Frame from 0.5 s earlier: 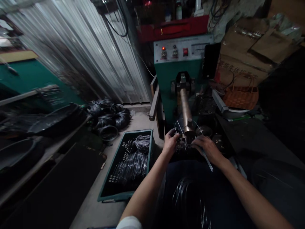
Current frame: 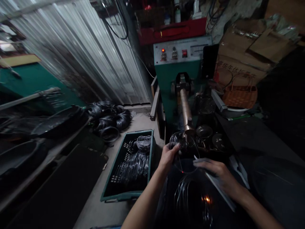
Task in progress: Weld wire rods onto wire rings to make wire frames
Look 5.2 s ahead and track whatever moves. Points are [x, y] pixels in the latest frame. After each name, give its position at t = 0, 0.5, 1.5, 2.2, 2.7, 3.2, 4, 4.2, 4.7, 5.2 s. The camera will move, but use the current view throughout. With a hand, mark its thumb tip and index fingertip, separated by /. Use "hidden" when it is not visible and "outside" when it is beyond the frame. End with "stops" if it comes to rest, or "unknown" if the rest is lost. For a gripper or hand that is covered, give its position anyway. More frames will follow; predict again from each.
wire ring: [185, 155] [188, 179] [186, 165] [180, 137] [177, 132] [172, 142] hidden hidden hidden hidden
wire ring: hidden hidden hidden hidden hidden hidden hidden hidden [212, 186] [207, 177]
bunch of straight wire rods: [213, 183] [210, 182] [213, 190] [198, 135] [197, 131] [218, 159] [216, 161] [222, 165] [217, 216] [212, 203]
left hand: [181, 143]/[180, 146] [182, 166]/[181, 174] [179, 154]/[181, 160] [175, 129]/[174, 133] [171, 125]/[172, 129] [169, 134]/[168, 138] [191, 210]/[191, 213] [190, 217]/[191, 214] [200, 185]/[196, 171] [196, 179]/[191, 168]
right hand: [201, 169]/[193, 167] [213, 193]/[213, 192] [202, 188]/[194, 173] [192, 135]/[193, 139] [190, 133]/[190, 133] [213, 163]/[211, 160] [216, 165]/[219, 166] [220, 172]/[223, 175] [206, 212]/[198, 191] [204, 199]/[194, 181]

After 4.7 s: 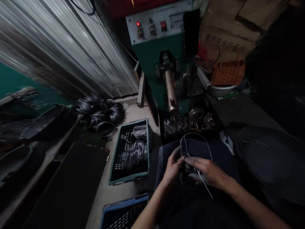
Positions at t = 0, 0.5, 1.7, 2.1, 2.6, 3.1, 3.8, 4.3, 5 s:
wire ring: [196, 156] [192, 149] [191, 141] [189, 139] [176, 115] [175, 112] [179, 155] [177, 151] [174, 142]
bunch of straight wire rods: [200, 176] [196, 168] [195, 161] [195, 156] [193, 131] [190, 131] [186, 153] [186, 150] [182, 143]
left hand: [186, 156]/[184, 146] [182, 152]/[179, 144] [180, 145]/[177, 141] [178, 142]/[175, 137] [170, 117]/[166, 116] [168, 114]/[165, 114] [172, 144]/[175, 150] [170, 142]/[173, 147] [166, 134]/[170, 138]
right hand: [192, 175]/[184, 161] [190, 166]/[180, 154] [190, 160]/[181, 150] [188, 155]/[179, 147] [182, 126]/[181, 126] [179, 125]/[178, 127] [192, 176]/[184, 158] [190, 172]/[181, 152] [186, 160]/[178, 143]

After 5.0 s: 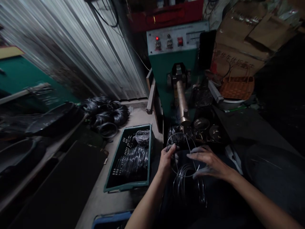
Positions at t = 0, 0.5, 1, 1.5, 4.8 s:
wire ring: [183, 155] [178, 134] [175, 124] [174, 124] hidden
left hand: [175, 145]/[178, 149] [173, 128]/[172, 131] [171, 118]/[171, 122] [170, 118]/[170, 122] unknown
right hand: [196, 177]/[187, 156] [194, 132]/[191, 127] [182, 125]/[186, 126] [181, 126]/[185, 126] unknown

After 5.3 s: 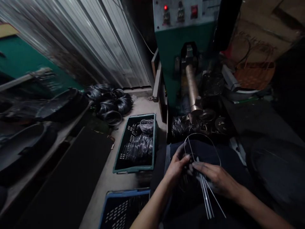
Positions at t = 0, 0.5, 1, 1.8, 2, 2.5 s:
wire ring: [203, 156] [206, 154] [207, 152] [207, 144] [201, 139] [198, 120]
bunch of straight wire rods: [204, 188] [208, 185] [209, 182] [211, 173] [213, 171] [215, 148]
right hand: [204, 179]/[192, 167] [205, 173]/[195, 163] [205, 170]/[196, 161] [206, 162]/[198, 154] [204, 156]/[200, 151] [204, 136]/[202, 136]

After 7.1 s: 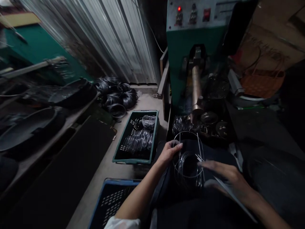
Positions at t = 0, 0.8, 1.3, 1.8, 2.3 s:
wire ring: [188, 154] [188, 149] [186, 146] [187, 143] [187, 139]
bunch of straight wire rods: [224, 186] [210, 172] [208, 167] [211, 165] [210, 159]
left hand: [183, 144]/[180, 148] [181, 139]/[179, 144] [180, 137]/[178, 142] [181, 133]/[179, 139] [182, 130]/[179, 135]
right hand: [209, 179]/[202, 166] [200, 166]/[194, 157] [198, 162]/[192, 154] [200, 160]/[194, 152] [200, 155]/[194, 148]

